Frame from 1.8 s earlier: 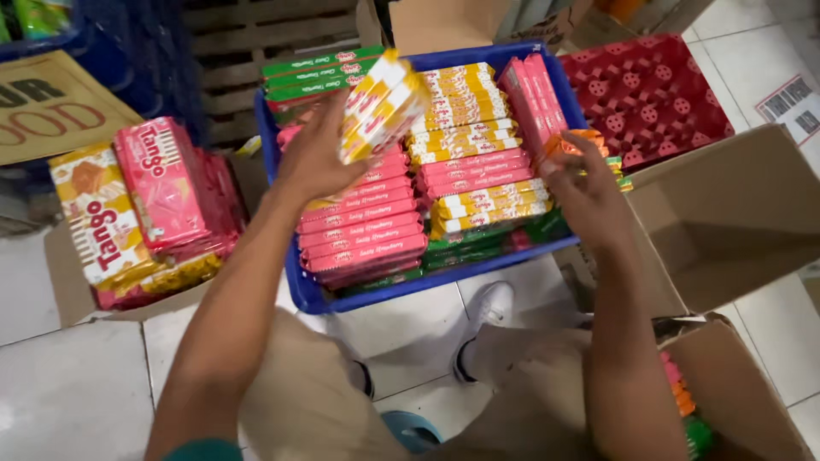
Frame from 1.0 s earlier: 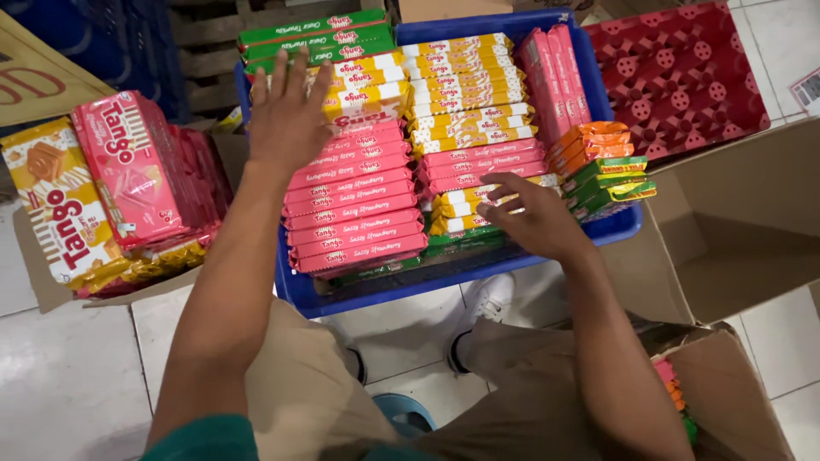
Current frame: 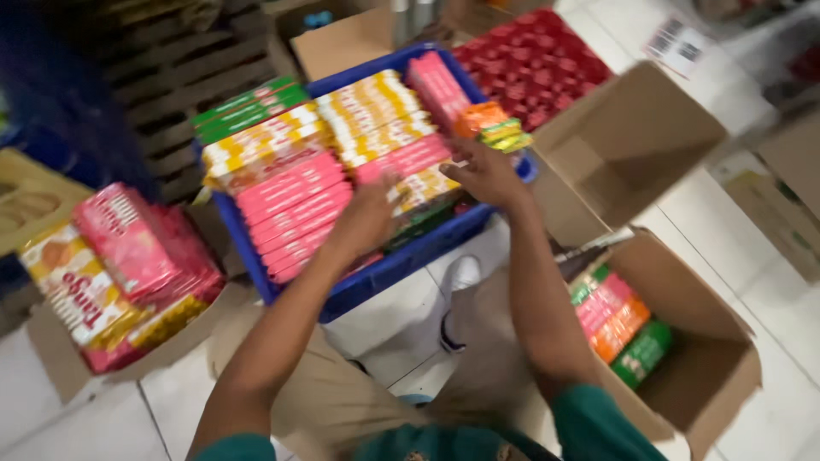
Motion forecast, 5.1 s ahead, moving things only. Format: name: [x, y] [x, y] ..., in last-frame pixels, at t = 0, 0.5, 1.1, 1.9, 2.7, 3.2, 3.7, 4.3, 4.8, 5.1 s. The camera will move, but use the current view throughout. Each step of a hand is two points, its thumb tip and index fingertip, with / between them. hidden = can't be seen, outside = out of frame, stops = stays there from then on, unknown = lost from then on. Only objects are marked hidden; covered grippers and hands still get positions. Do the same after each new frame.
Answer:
green wafer packs: [589, 284] [589, 284] [584, 286] [576, 297] [618, 286] [622, 289] [671, 250] [413, 170] [300, 167] [287, 167]
left hand: [408, 219]/[405, 192] [426, 269]/[445, 251] [464, 236]/[499, 222] [475, 230]/[500, 223] [470, 233]/[495, 223] [466, 240]/[491, 224] [482, 237]/[481, 213] [417, 219]/[371, 156] [307, 191]/[299, 137] [301, 186]/[286, 142]
right hand: [447, 172]/[450, 143] [541, 311]/[544, 288] [595, 273]/[605, 270] [602, 271]/[600, 269] [598, 292]/[622, 286] [602, 301]/[634, 263] [643, 260]/[719, 205] [437, 166]/[484, 113] [459, 229]/[473, 210] [458, 226]/[472, 214]

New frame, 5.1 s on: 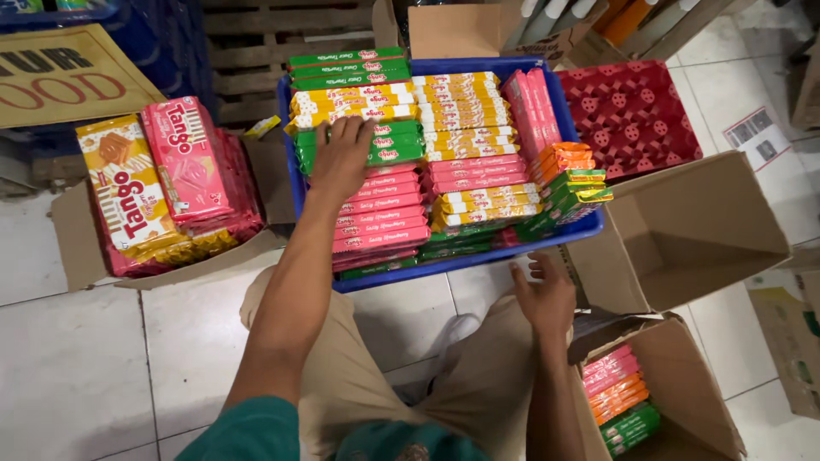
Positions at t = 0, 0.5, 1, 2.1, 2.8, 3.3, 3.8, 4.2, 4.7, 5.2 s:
pink wafer packs: [610, 370] [610, 370] [610, 370] [613, 371] [664, 393] [580, 297] [433, 186] [381, 176] [374, 185] [375, 183]
left hand: [370, 171]/[373, 124] [371, 168]/[378, 124] [465, 287]/[493, 275] [480, 293]/[500, 283] [471, 294]/[499, 282] [515, 283]/[517, 249] [427, 232]/[425, 160] [386, 205]/[392, 154] [388, 209]/[384, 161] [389, 209]/[389, 165]
right hand: [514, 266]/[530, 259] [513, 267]/[526, 257] [562, 340]/[576, 322] [593, 355]/[640, 361] [671, 399]/[679, 391] [578, 317]/[615, 296] [512, 265]/[536, 242] [497, 280]/[510, 264] [493, 280]/[506, 266] [495, 285]/[506, 271]

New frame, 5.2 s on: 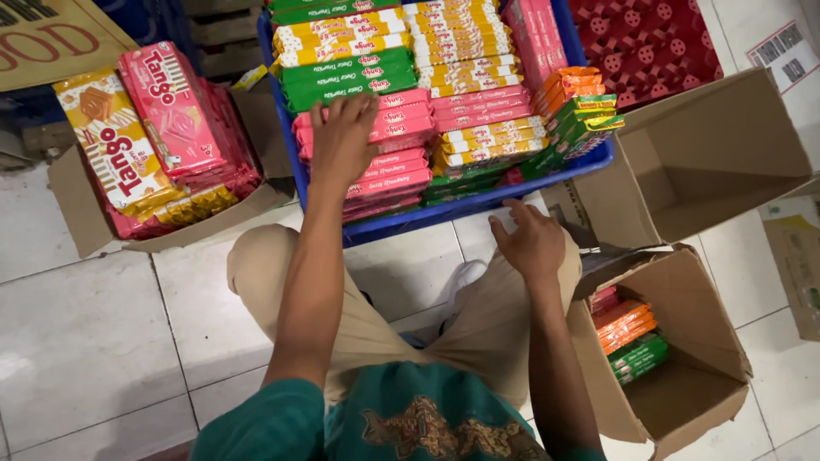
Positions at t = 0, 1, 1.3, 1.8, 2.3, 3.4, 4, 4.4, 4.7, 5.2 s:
pink wafer packs: [365, 124] [359, 118] [351, 110] stops
orange wafer packs: [624, 327] [624, 327] [624, 327] [615, 329] [625, 326] [522, 189] [375, 146] [366, 147] [364, 149] [358, 151]
left hand: [382, 150]/[377, 102] [397, 149]/[406, 117] [466, 226]/[493, 204] [538, 218]/[568, 194] [546, 222]/[569, 198] [523, 196]/[510, 163] [380, 179]/[392, 130] [376, 176]/[384, 128] [378, 180]/[384, 127] [431, 209]/[450, 183]
right hand: [494, 222]/[505, 207] [514, 231]/[528, 216] [555, 283]/[583, 260] [602, 320]/[626, 322] [609, 309]/[658, 316] [566, 214]/[594, 168] [485, 198]/[512, 182] [479, 205]/[504, 189] [493, 214]/[523, 202] [560, 270]/[578, 242]

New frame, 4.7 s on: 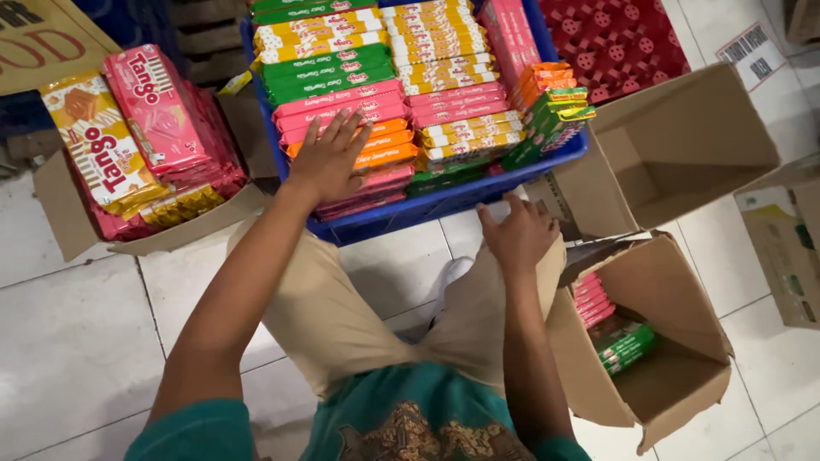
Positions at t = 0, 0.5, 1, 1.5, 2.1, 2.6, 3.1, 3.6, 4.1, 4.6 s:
green wafer packs: [624, 347] [624, 347] [617, 358] [623, 351] [684, 331] [609, 217] [510, 68] outside outside outside
left hand: [365, 178]/[370, 127] [418, 205]/[435, 180] [563, 293]/[588, 280] [576, 282]/[584, 269] [577, 280]/[582, 268] [611, 234]/[600, 192] [496, 107]/[479, 34] [441, 5]/outside [428, 14]/outside [435, 7]/outside
right hand: [479, 209]/[507, 197] [545, 262]/[561, 234] [595, 349]/[619, 350] [611, 340]/[652, 353] [689, 332]/[714, 327] [606, 223]/[660, 197] [583, 74]/[601, 63] [510, 85]/[514, 74] [488, 67]/[488, 57] [483, 70]/[482, 61]

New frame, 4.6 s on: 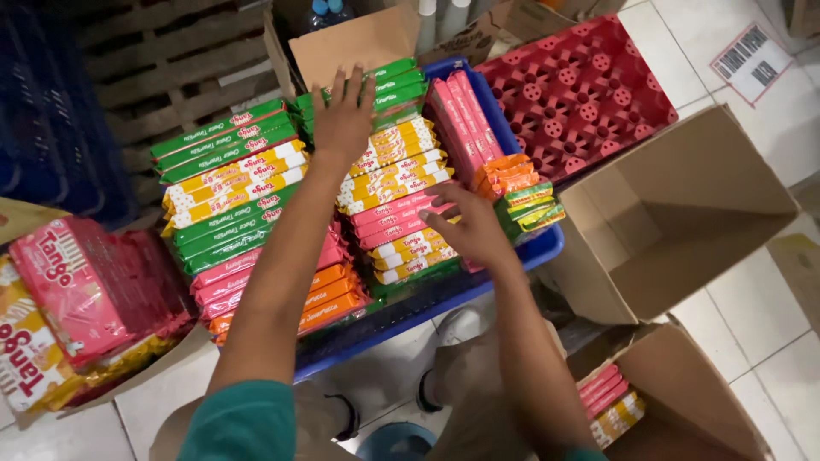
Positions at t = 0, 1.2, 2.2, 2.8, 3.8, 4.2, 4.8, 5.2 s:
green wafer packs: [361, 97] hidden hidden hidden [345, 86] stops
open cardboard box with torn flaps: [660, 403] [637, 413] [624, 431] [617, 431] [630, 434] [636, 404] stops
yellow and white wafer packs: [604, 384] [604, 384] [533, 359] [565, 370] [646, 398] [717, 342] [414, 107] [381, 121]
left hand: [371, 119]/[372, 77] [553, 413]/[569, 394] [547, 407]/[565, 399] [542, 405]/[557, 398] [593, 427]/[604, 379] [693, 455]/[682, 345] [420, 168]/[415, 88] [388, 154]/[394, 99]
right hand: [421, 214]/[422, 196] [558, 454]/[563, 446] [574, 337]/[570, 328] [577, 379]/[582, 381] [652, 438]/[723, 415] [754, 447]/outside [554, 217]/[566, 213] [529, 205]/[534, 204]

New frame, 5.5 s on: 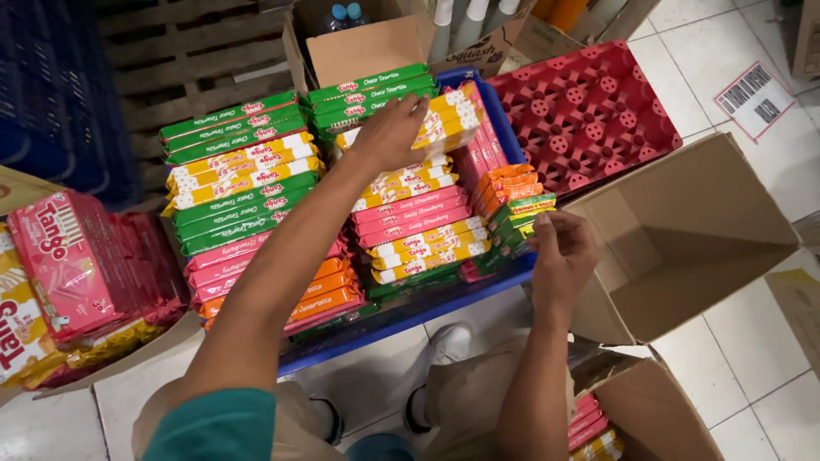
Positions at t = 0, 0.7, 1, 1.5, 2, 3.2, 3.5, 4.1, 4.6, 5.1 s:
open cardboard box with torn flaps: [634, 420] [634, 420] [634, 420] outside outside outside stops
yellow and white wafer packs: [410, 128] [385, 127] stops
pink wafer packs: [583, 411] [583, 411] [583, 411] [583, 411] [569, 414] outside outside [457, 193] [423, 186] [409, 171]
left hand: [424, 155]/[425, 105] [397, 154]/[394, 105] [421, 181]/[420, 136] outside/[581, 454] [549, 448]/[550, 444] outside/[623, 427] outside/[703, 419] [449, 248]/[447, 172] [410, 215]/[415, 179] [404, 201]/[415, 154]
right hand: [543, 214]/[547, 215] [541, 215]/[539, 216] [543, 229]/[548, 227] [602, 437]/[602, 431] [589, 383]/[599, 386] outside outside [523, 302]/[554, 285] [484, 291]/[504, 281] [475, 294]/[494, 284]

